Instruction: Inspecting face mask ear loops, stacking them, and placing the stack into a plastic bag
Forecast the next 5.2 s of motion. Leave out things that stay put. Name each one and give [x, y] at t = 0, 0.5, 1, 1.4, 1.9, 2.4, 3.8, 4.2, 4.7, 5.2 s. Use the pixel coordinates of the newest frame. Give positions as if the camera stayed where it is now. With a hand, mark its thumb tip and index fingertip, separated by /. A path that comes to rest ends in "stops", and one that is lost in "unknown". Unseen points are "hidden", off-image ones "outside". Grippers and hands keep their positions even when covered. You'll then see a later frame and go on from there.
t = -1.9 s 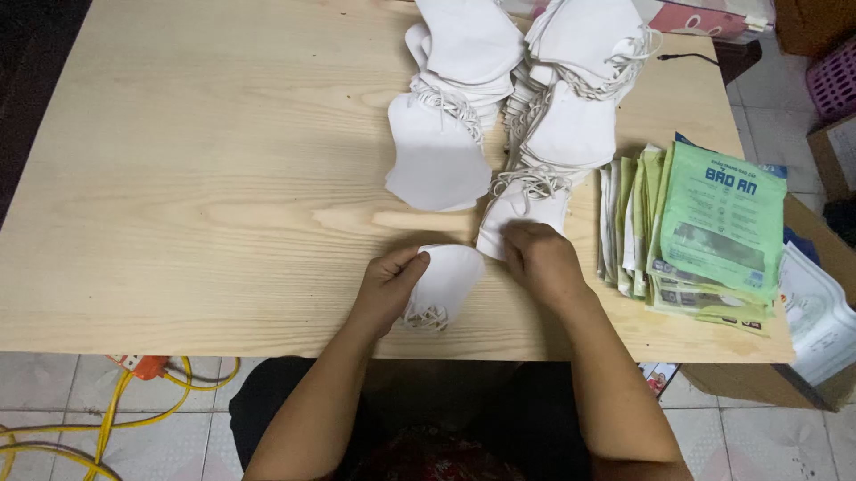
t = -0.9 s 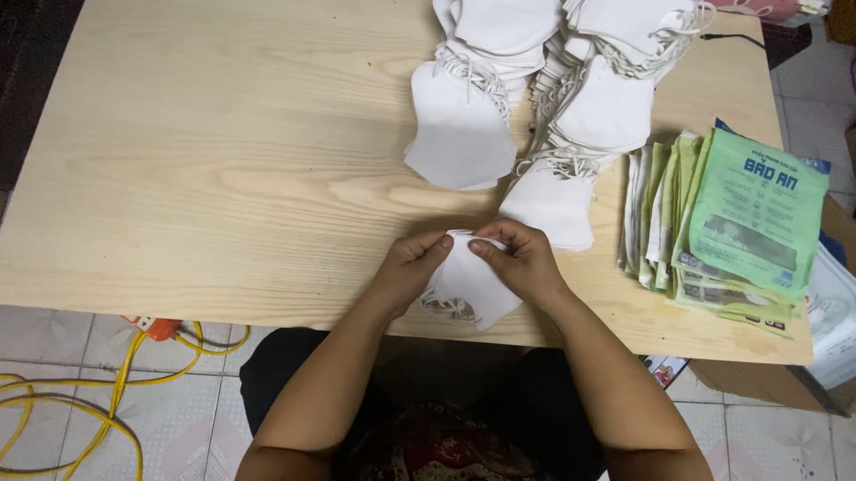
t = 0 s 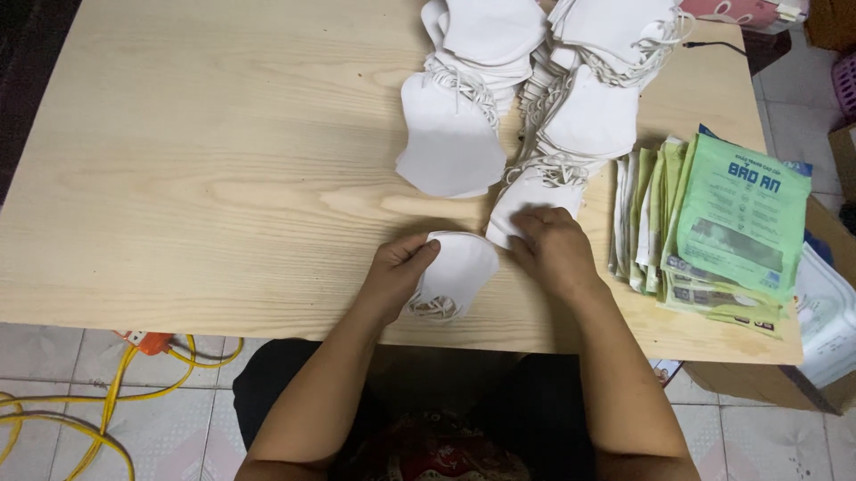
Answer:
white face mask: [532, 204] [535, 204] [543, 206] [478, 281] [477, 285] hidden hidden hidden hidden hidden
white face mask: hidden hidden hidden [543, 214] [543, 214] [533, 205] [464, 273] hidden hidden hidden
white face mask: hidden hidden hidden hidden hidden hidden [547, 205] [533, 204] [543, 200] [480, 290]
left hand: [437, 244]/[444, 236] [437, 244]/[446, 235] [432, 245]/[441, 238] [438, 247]/[449, 238] [450, 251]/[457, 243] [434, 243]/[436, 213] [438, 244]/[443, 242] [438, 242]/[444, 242] [434, 238]/[443, 240] [445, 244]/[458, 247]
right hand: [510, 240]/[512, 220] [524, 231]/[521, 222] [568, 212]/[557, 199] [476, 257]/[472, 248] [471, 254]/[470, 246] [516, 241]/[515, 217] [491, 236]/[490, 221] [508, 238]/[510, 218] [583, 205]/[584, 191] [473, 261]/[474, 262]

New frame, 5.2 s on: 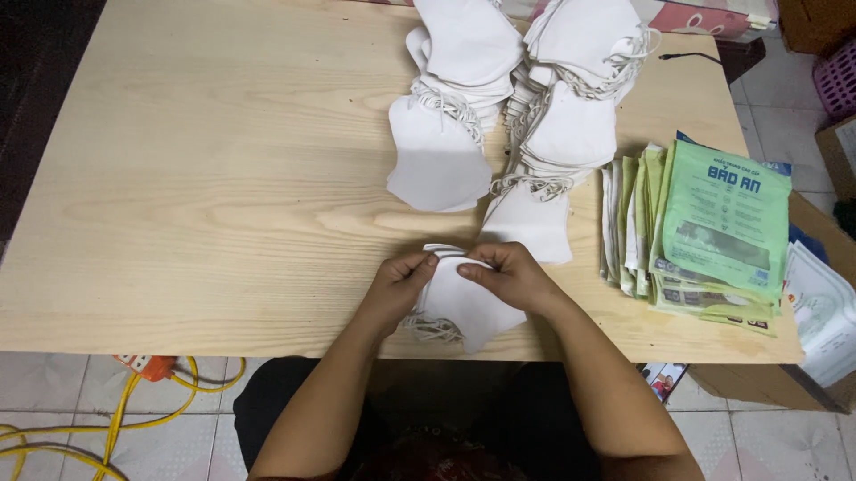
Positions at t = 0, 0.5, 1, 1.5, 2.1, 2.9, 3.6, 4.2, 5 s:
white face mask: [528, 223] [528, 223] [520, 214] [519, 218] [479, 296] [464, 296] hidden hidden hidden
white face mask: hidden hidden hidden hidden [530, 224] [530, 224] [518, 217] [493, 281] hidden
left hand: [437, 257]/[450, 259] [435, 259]/[442, 260] [431, 257]/[439, 254] [428, 258]/[434, 257] [436, 256]/[443, 255] [447, 264]/[454, 262] [430, 259]/[440, 260] [430, 258]/[441, 250] [417, 251]/[423, 249]
right hand: [465, 271]/[466, 273] [465, 264]/[467, 263] [500, 248]/[501, 226] [536, 232]/[524, 207] [465, 275]/[460, 265] [458, 266]/[458, 258] [511, 249]/[507, 231] [504, 254]/[496, 236] [501, 264]/[498, 232]

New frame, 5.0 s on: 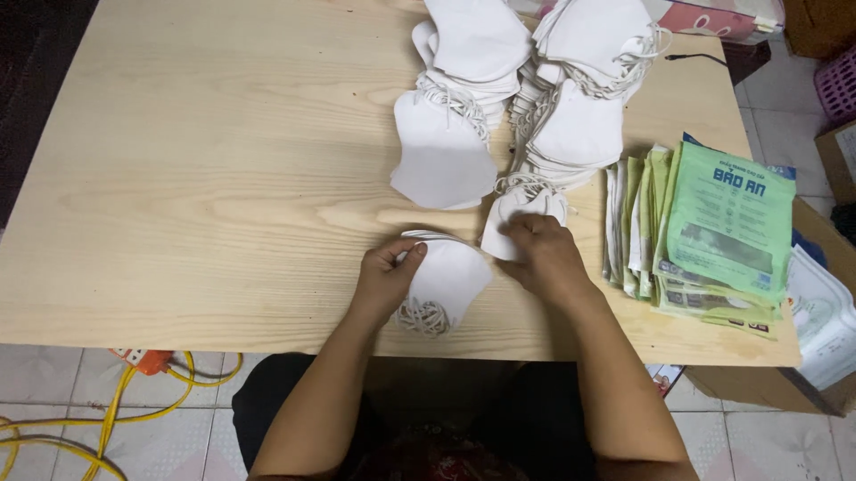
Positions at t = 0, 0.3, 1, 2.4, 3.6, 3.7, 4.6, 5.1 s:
white face mask: [516, 218] [519, 220] [478, 288] hidden hidden hidden hidden hidden
white face mask: hidden hidden [534, 226] [520, 219] [459, 286] [458, 286] hidden hidden
left hand: [420, 249]/[426, 246] [425, 246]/[432, 245] [434, 255]/[446, 247] [415, 249]/[426, 246] [433, 252]/[445, 242] [433, 254]/[445, 244] [421, 244]/[431, 235] [423, 246]/[431, 237]
right hand: [504, 263]/[501, 231] [515, 249]/[504, 228] [478, 263]/[474, 252] [518, 251]/[513, 234] [462, 258]/[460, 254] [460, 258]/[459, 255] [520, 240]/[515, 231] [515, 247]/[512, 240]

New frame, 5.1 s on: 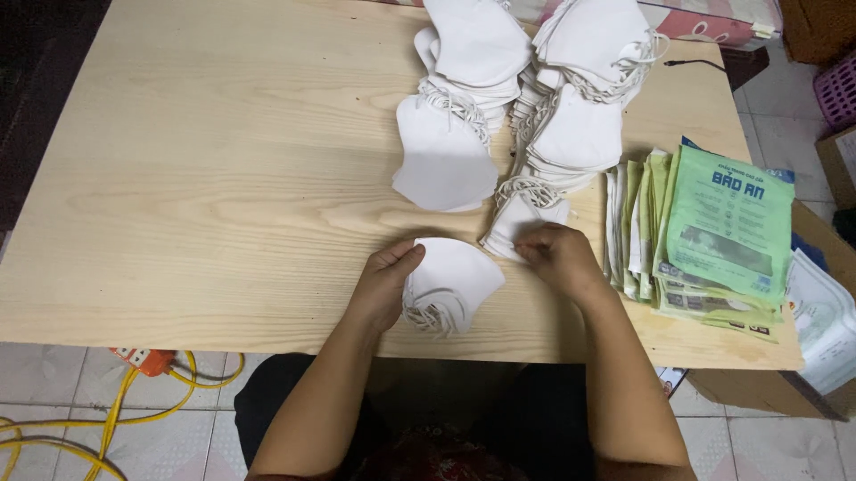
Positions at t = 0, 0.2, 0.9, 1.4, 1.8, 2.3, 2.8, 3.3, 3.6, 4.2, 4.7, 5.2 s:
white face mask: [522, 224] [521, 224] [520, 222] [505, 268] [458, 290] [458, 294] hidden hidden hidden hidden hidden hidden
white face mask: hidden hidden hidden hidden [532, 229] [532, 229] [519, 221] [519, 227] [526, 218] [468, 295] [464, 295] hidden
left hand: [427, 248]/[435, 240] [426, 248]/[434, 239] [427, 249]/[434, 241] [425, 248]/[434, 241] [434, 254]/[446, 247] [442, 261]/[451, 248] [425, 252]/[432, 241] [427, 246]/[433, 235] [427, 249]/[435, 238] [435, 253]/[447, 242] [442, 257]/[449, 241] [423, 245]/[430, 232]
right hand: [518, 250]/[515, 242] [524, 248]/[521, 240] [513, 257]/[513, 248] [502, 247]/[506, 227] [455, 265]/[465, 271] [450, 268]/[463, 274] [512, 261]/[507, 232] [522, 245]/[525, 238] [562, 210]/[554, 201] [466, 266]/[466, 257] [462, 262]/[463, 255] [508, 259]/[505, 230]

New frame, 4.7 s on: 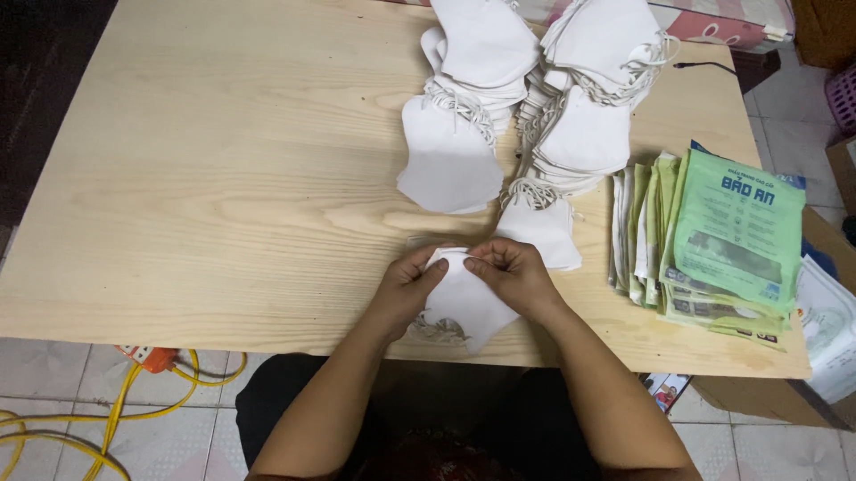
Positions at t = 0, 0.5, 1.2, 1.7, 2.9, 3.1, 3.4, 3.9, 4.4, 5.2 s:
stack of white face masks: [456, 295] [457, 279] [456, 283] [459, 291] [454, 280] [453, 282] [452, 283] [443, 283] [456, 293] [464, 290]
white face mask: [540, 230] [526, 223] [528, 247] [472, 287] hidden hidden hidden hidden hidden hidden
white face mask: hidden hidden hidden [542, 233] [525, 225] [524, 225] [523, 228] [496, 293] [469, 295] hidden
left hand: [447, 260]/[455, 243] [428, 247]/[435, 234] [432, 253]/[439, 240] [439, 254]/[452, 245] [424, 248]/[431, 236] [428, 250]/[434, 237] [429, 251]/[436, 239] [432, 254]/[440, 241] [449, 265]/[457, 248] [444, 273]/[449, 251]
right hand: [467, 265]/[469, 258] [513, 262]/[511, 232] [575, 224]/[563, 221] [469, 260]/[471, 252] [528, 247]/[520, 235] [526, 245]/[523, 238] [527, 246]/[531, 240] [509, 253]/[505, 247] [473, 254]/[472, 251] [535, 243]/[526, 231]

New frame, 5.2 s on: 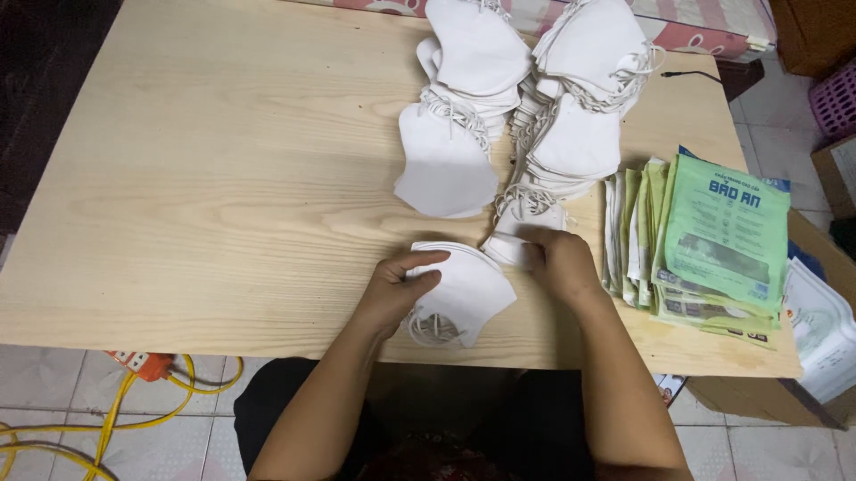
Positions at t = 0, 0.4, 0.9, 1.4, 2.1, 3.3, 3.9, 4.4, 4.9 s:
stack of white face masks: [459, 291] [451, 288] [437, 288] [452, 291] [451, 293] [456, 296] [454, 291] [451, 286] [447, 294]
white face mask: [519, 232] [522, 231] [484, 296] [459, 292] hidden hidden hidden hidden hidden
white face mask: hidden hidden [531, 227] [531, 227] [525, 228] [466, 296] hidden hidden hidden
white face mask: hidden hidden hidden hidden hidden [539, 230] [521, 229] [530, 222] [468, 294]
left hand: [440, 275]/[444, 253] [434, 271]/[444, 254] [434, 260]/[442, 250] [430, 262]/[434, 258] [427, 259]/[435, 257] [438, 263]/[446, 261] [429, 261]/[431, 257] [415, 256]/[428, 244] [424, 259]/[439, 250]
right hand: [527, 246]/[519, 234] [535, 238]/[526, 228] [495, 275]/[490, 263] [492, 253]/[486, 241] [556, 223]/[548, 213] [484, 248]/[481, 240] [523, 266]/[512, 239] [571, 222]/[562, 213] [472, 266]/[472, 256]

